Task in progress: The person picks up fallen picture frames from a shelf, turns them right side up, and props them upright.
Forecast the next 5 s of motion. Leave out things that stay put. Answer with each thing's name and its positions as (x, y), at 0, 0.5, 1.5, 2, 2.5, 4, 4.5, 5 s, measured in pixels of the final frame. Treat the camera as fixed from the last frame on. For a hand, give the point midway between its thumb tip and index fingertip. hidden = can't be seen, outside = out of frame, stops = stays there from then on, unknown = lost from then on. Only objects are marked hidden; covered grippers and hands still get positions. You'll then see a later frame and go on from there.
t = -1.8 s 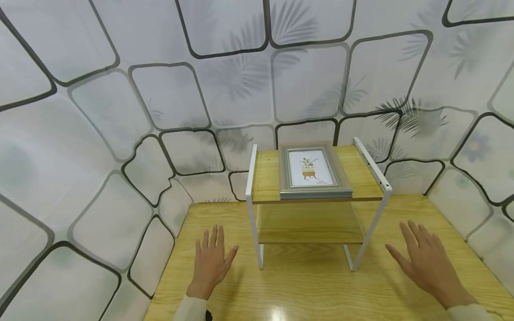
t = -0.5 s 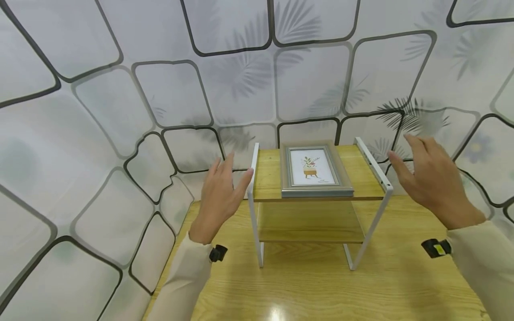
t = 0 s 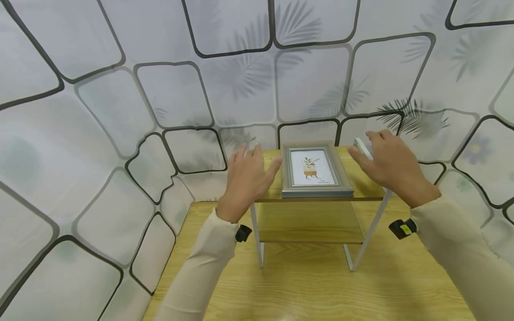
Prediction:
silver picture frame with plant print: (312, 169) (312, 169) (312, 169) (312, 166) (313, 157) (314, 139) stops
left hand: (270, 152) (286, 165) (287, 174) (288, 171) (287, 164) (283, 142) stops
right hand: (358, 142) (337, 164) (338, 170) (337, 166) (335, 155) (341, 135) stops

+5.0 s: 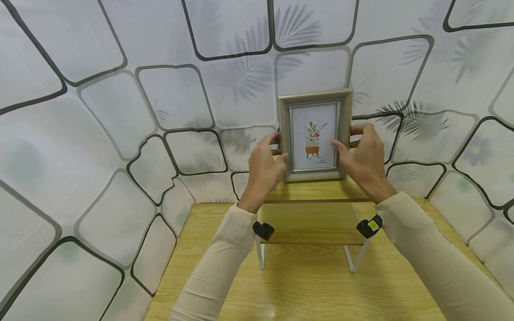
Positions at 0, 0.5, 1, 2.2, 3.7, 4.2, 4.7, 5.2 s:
silver picture frame with plant print: (315, 137) (315, 138) (317, 139) (315, 140) (317, 139) (319, 139) (322, 139) (325, 141)
left hand: (284, 144) (284, 144) (285, 147) (285, 149) (290, 157) (298, 160) (305, 162) (311, 162)
right hand: (341, 136) (341, 134) (342, 135) (321, 87) (290, 105) (295, 103) (300, 102) (305, 102)

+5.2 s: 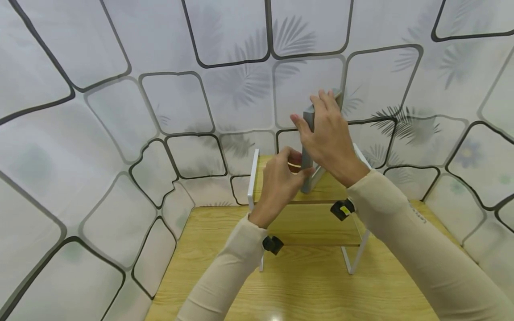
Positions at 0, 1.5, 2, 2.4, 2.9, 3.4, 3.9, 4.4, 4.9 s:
left hand: (308, 164) (317, 170) (318, 176) (319, 178) (320, 177) (312, 175) (303, 175) (295, 173) (288, 173)
right hand: (302, 107) (320, 107) (319, 108) (319, 108) (321, 109) (319, 109) (312, 109) (302, 112) (293, 114)

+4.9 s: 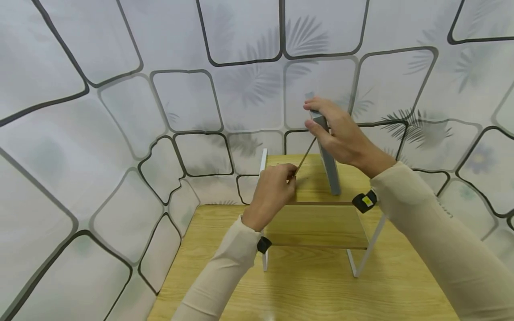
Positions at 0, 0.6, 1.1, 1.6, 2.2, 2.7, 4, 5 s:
left hand: (297, 173) (295, 174) (294, 175) (302, 166) (326, 174) (327, 172) (312, 171) (302, 165)
right hand: (306, 114) (295, 119) (292, 121) (296, 103) (294, 103) (294, 103) (305, 104) (315, 101)

